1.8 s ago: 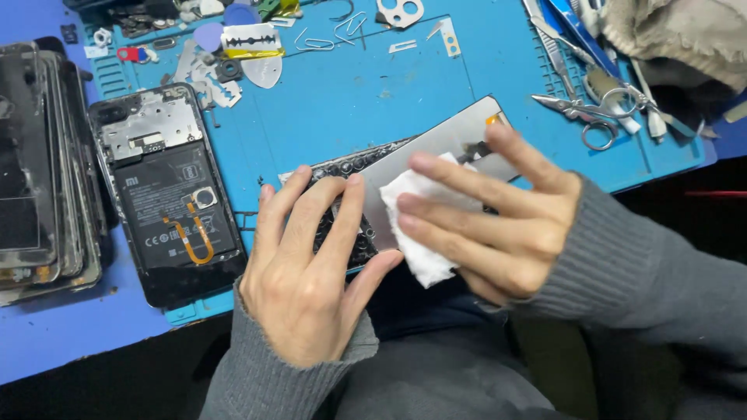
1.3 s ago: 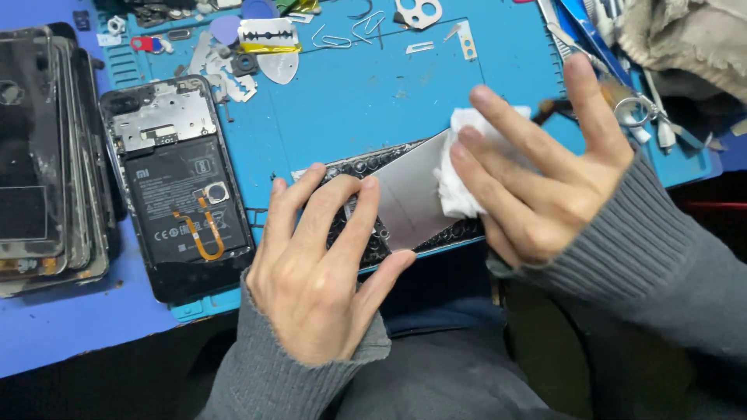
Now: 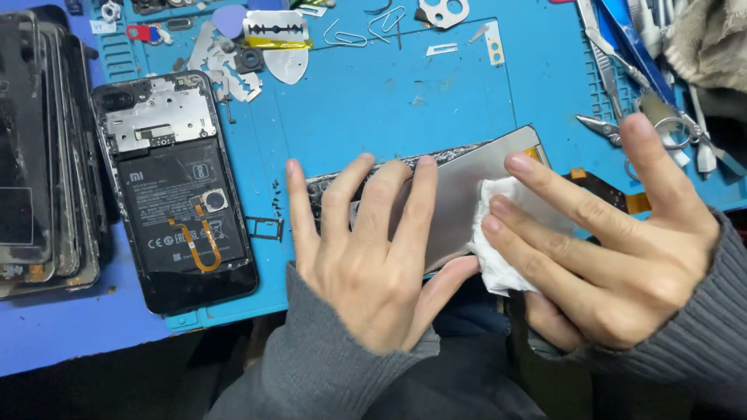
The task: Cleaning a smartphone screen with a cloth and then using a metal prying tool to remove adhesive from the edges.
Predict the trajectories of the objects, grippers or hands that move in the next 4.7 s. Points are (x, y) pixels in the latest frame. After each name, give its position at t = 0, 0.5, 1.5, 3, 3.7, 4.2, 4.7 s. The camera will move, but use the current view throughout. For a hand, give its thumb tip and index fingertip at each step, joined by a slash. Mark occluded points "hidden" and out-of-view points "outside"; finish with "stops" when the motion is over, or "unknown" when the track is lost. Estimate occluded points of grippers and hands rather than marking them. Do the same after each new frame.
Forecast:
smartphone screen panel with silver back: (467, 204) (454, 204) (455, 210) (435, 218) (461, 210) (449, 211) (452, 206)
white cleaning cloth: (508, 236) (489, 176) (495, 185) (485, 208) (497, 171) (413, 278) (419, 268)
left hand: (493, 251)/(426, 163) (480, 247)/(429, 166) (486, 257)/(428, 168) (490, 268)/(429, 174) (432, 276)/(323, 183) (394, 284)/(324, 183) (387, 283)/(342, 190)
right hand: (530, 304)/(487, 224) (505, 248)/(479, 173) (528, 250)/(481, 186) (496, 252)/(454, 208) (508, 229)/(466, 157) (431, 310)/(378, 255) (432, 296)/(383, 252)

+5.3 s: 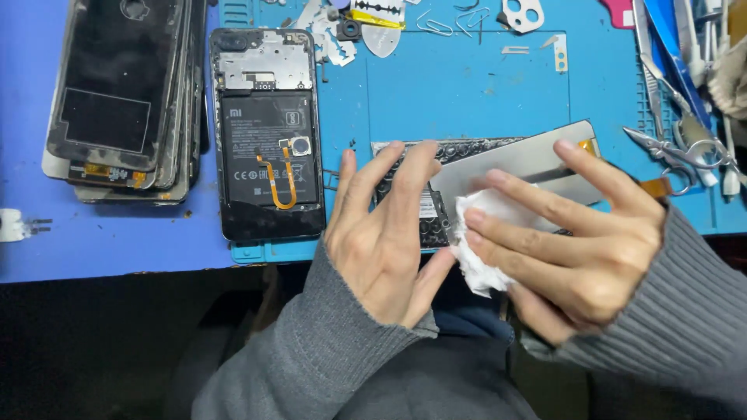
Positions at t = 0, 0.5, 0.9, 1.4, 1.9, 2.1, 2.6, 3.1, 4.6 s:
smartphone screen panel with silver back: (517, 184) (518, 181) (520, 185) (520, 181) (525, 180) (522, 179) (526, 178) (555, 169) (548, 168)
white cleaning cloth: (490, 239) (494, 240) (477, 178) (488, 188) (514, 242) (517, 257) (664, 292) (547, 276) (579, 175)
left hand: (448, 251)/(427, 149) (446, 244)/(424, 153) (458, 246)/(427, 155) (467, 246)/(424, 157) (477, 242)/(430, 154) (475, 243)/(427, 154) (474, 235)/(429, 151) (513, 303)/(507, 246) (542, 204)/(520, 136)
right hand: (507, 265)/(461, 225) (518, 273)/(460, 228) (499, 236)/(447, 193) (502, 244)/(459, 205) (539, 268)/(479, 235) (545, 288)/(489, 255) (676, 334)/(663, 303) (578, 321)/(553, 279) (581, 206)/(557, 165)

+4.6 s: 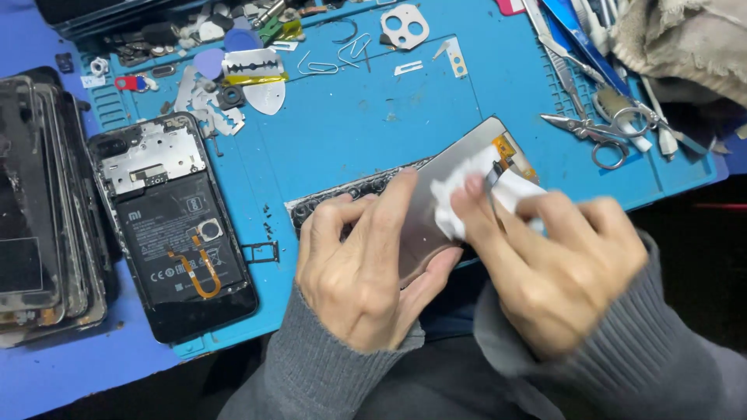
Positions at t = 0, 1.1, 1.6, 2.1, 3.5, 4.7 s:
smartphone screen panel with silver back: (441, 204) (442, 202) (441, 203) (439, 203) (431, 217) (402, 244)
white cleaning cloth: (481, 196) (485, 187) (504, 207) (522, 222) (524, 143) (428, 160)
left hand: (452, 235)/(406, 177) (453, 238)/(403, 180) (455, 240)/(403, 181) (454, 238)/(404, 181) (427, 254)/(395, 182) (431, 270)/(385, 180)
right hand: (489, 230)/(460, 188) (482, 211)/(463, 175) (502, 243)/(475, 196) (539, 262)/(490, 205) (534, 177)/(482, 155) (439, 195)/(395, 184)

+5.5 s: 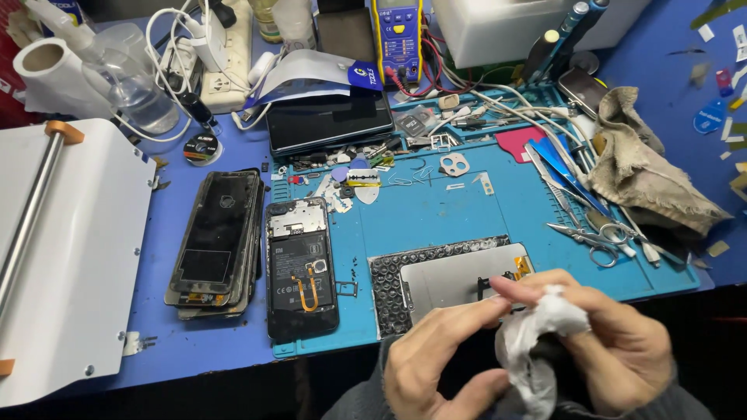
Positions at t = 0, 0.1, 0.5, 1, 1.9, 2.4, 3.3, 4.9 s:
white cleaning cloth: (537, 348) (527, 352) (519, 344) (508, 338) (456, 289) (415, 273) (650, 174) (565, 103)
left hand: (504, 368)/(494, 300) (511, 365)/(488, 301) (514, 360)/(480, 294) (463, 339)/(481, 324) (452, 316)/(397, 250) (427, 316)/(390, 250) (457, 316)/(422, 256) (475, 305)/(455, 260)
right hand: (566, 324)/(528, 304) (530, 332)/(503, 301) (517, 317)/(499, 301) (502, 382)/(511, 291) (492, 318)/(472, 305) (428, 325)/(412, 295) (698, 187)/(680, 159) unknown

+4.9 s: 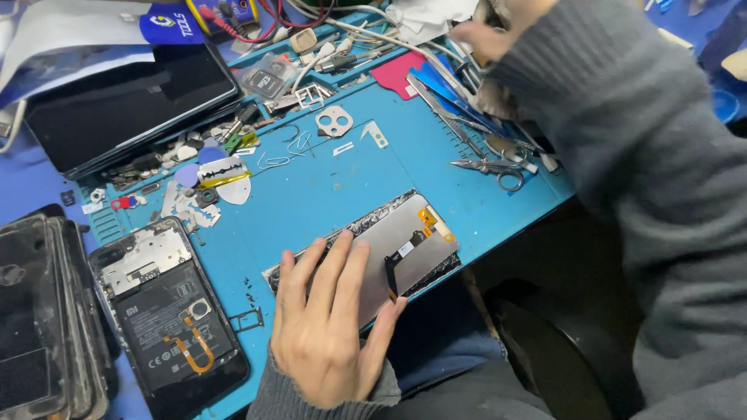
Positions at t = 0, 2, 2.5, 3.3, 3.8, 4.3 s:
smartphone screen panel with silver back: (379, 259) (377, 267) (374, 250) (372, 236) (349, 265) (352, 269)
thin metal prying tool: hidden hidden (535, 128) (506, 179) (516, 178) (492, 155)
left hand: (397, 288)/(361, 246) (391, 302)/(359, 252) (428, 287)/(409, 241) (436, 242)/(399, 201) (425, 282)/(389, 229) (422, 265)/(388, 241)

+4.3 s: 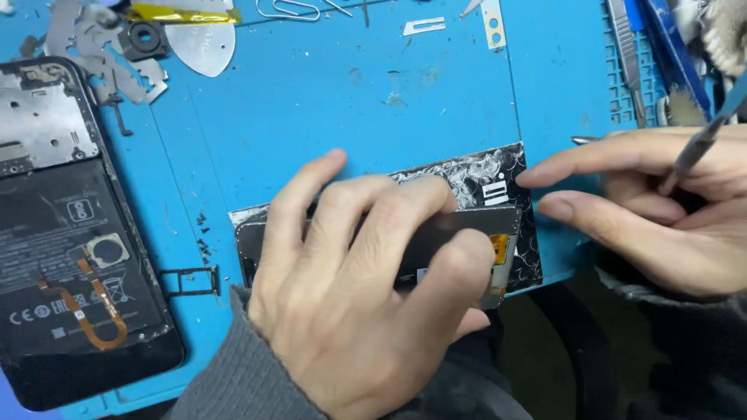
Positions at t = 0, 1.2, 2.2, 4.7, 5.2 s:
smartphone screen panel with silver back: (376, 259) (375, 260) (388, 231) (372, 237) (369, 237)
thin metal prying tool: (703, 138) (723, 151) (641, 201) hidden hidden
left hand: (480, 273)/(461, 245) (504, 254)/(473, 229) (492, 283)/(495, 270) (483, 269)/(496, 290) (479, 270)/(496, 290)
right hand: (548, 198)/(526, 171) (593, 155)/(636, 182) (592, 203)/(619, 194) unknown

